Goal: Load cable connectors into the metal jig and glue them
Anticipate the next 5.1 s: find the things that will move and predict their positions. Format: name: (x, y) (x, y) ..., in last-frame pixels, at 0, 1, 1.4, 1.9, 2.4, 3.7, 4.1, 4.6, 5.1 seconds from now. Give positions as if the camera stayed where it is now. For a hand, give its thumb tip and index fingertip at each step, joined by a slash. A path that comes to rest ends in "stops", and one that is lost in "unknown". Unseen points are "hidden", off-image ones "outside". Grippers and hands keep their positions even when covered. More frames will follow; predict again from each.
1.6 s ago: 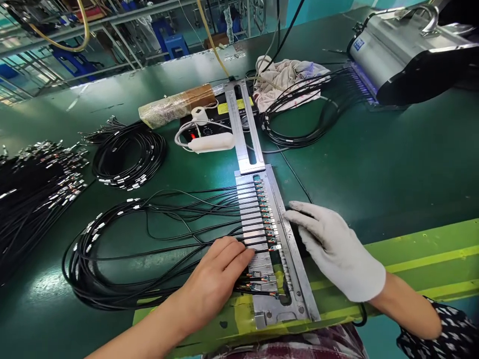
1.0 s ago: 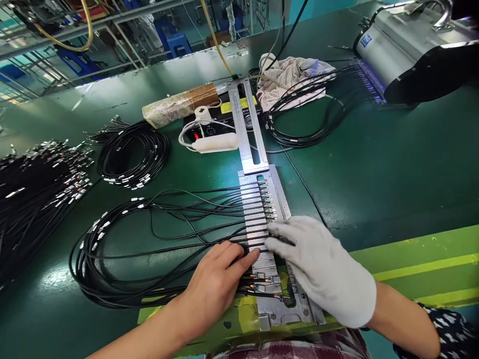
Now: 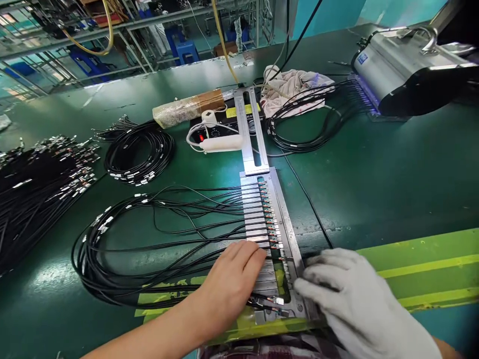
slotted metal jig: (262, 196) (262, 196) (262, 196) (262, 196) (262, 196) (262, 196) (262, 196) (261, 196) (255, 189)
looped bundle of black cables: (156, 246) (156, 244) (155, 247) (156, 245) (165, 244) (166, 245) (165, 247) (159, 252) (156, 247)
left hand: (252, 266)/(267, 258) (239, 262)/(256, 252) (235, 295)/(252, 289) (235, 278)/(258, 266) (215, 302)/(227, 295) (246, 270)/(263, 261) (236, 279)/(259, 264) (245, 280)/(259, 256) (226, 266)/(236, 261)
right hand: (320, 285)/(291, 283) (286, 255)/(264, 248) (265, 265)/(259, 261) (310, 242)/(292, 225) (306, 245)/(289, 230) (305, 242)/(291, 228) (306, 242)/(291, 229) (323, 312)/(306, 301) (307, 274)/(290, 260)

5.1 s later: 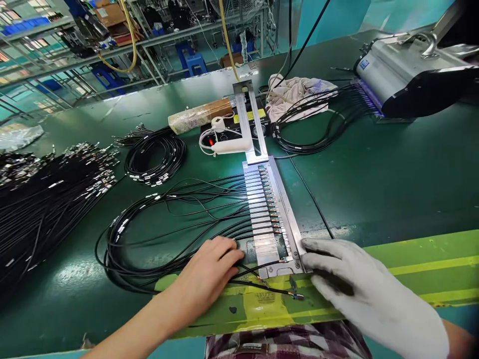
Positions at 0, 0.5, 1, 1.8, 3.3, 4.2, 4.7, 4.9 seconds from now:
left hand: (236, 257)/(245, 253) (232, 249)/(238, 248) (248, 242)/(256, 243) (246, 258)/(265, 248) (248, 266)/(263, 258) (239, 253)/(266, 248) (245, 255)/(267, 250) (239, 266)/(263, 250)
right hand: (313, 266)/(296, 252) (287, 295)/(293, 305) (311, 247)/(300, 248) (307, 246)/(298, 246) (308, 243)/(302, 248) (307, 243)/(297, 244) stops

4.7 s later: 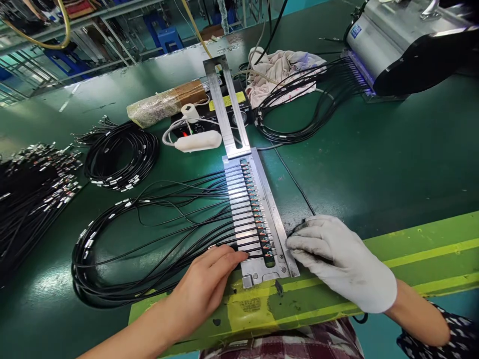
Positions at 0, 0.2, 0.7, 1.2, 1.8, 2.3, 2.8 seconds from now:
slotted metal jig: (244, 179) (244, 179) (244, 179) (244, 179) (244, 179) (236, 167) (237, 170)
tape-wrapped brown block: (167, 103) (167, 103) (167, 103) (167, 103) (168, 101) (187, 13) (203, 12)
left hand: (225, 269)/(249, 261) (220, 280)/(246, 259) (249, 295)/(250, 287) (240, 193)/(242, 167) (163, 105)/(157, 93) (167, 21)/(163, 7) (183, 20)/(176, 10)
right hand: (293, 251)/(282, 249) (292, 251)/(283, 249) (287, 263)/(279, 262) (245, 109)/(244, 109) (212, 67)/(215, 69) (200, 47)/(208, 65) (210, 76)/(213, 79)

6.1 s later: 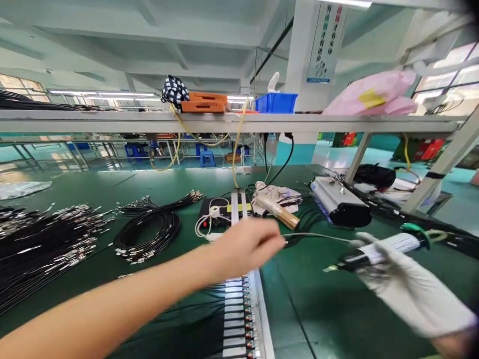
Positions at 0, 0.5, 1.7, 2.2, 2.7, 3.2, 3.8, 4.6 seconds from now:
white gooseneck lamp: (214, 237) (214, 237) (223, 248) (220, 259) stops
glue dispenser syringe with hose: (382, 251) (295, 245) (278, 260) (278, 260) (277, 258) (278, 259) (277, 256) (277, 255)
left hand: (281, 244)/(271, 258) (234, 273)/(235, 255) (224, 231)/(221, 247) (239, 295)/(240, 266) (237, 297)/(238, 266) stops
right hand: (380, 250)/(365, 243) (271, 245)/(272, 240) (257, 257)/(256, 254) (258, 258)/(256, 252) (257, 259)/(256, 254) (258, 260)/(257, 254) (258, 255)/(256, 252) (257, 254)/(256, 251)

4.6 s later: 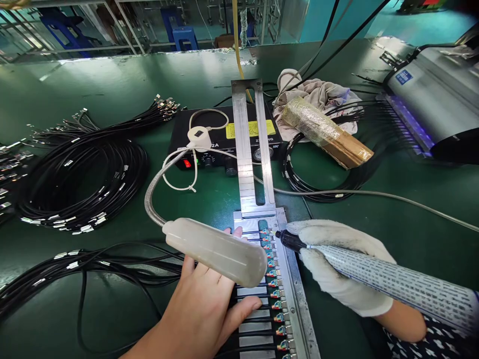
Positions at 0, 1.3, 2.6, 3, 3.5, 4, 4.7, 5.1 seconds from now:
glue dispenser syringe with hose: (379, 275) (385, 287) (397, 297) (407, 317) (401, 312) (403, 317) (401, 311) (400, 308)
right hand: (300, 241)/(301, 239) (307, 251)/(303, 248) (306, 259)/(306, 254) (318, 272)/(318, 267) (309, 265)/(310, 261) (312, 274)/(310, 270) (312, 266)/(311, 264) (311, 262)/(309, 260)

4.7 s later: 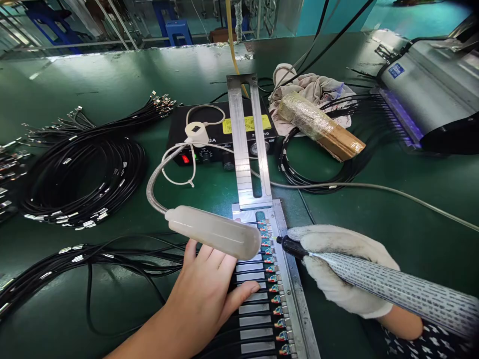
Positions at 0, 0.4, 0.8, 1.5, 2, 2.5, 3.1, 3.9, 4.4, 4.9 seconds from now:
glue dispenser syringe with hose: (380, 282) (380, 280) (381, 286) (385, 300) (382, 297) (385, 303) (383, 293) (384, 312) (383, 315) (385, 309)
right hand: (304, 250)/(303, 247) (303, 246)/(301, 243) (303, 255)/(302, 248) (306, 267)/(306, 258) (307, 264)/(305, 255) (308, 271)/(308, 261) (307, 261)/(306, 254) (312, 281)/(312, 266) (313, 283)/(312, 269) (318, 275)/(315, 265)

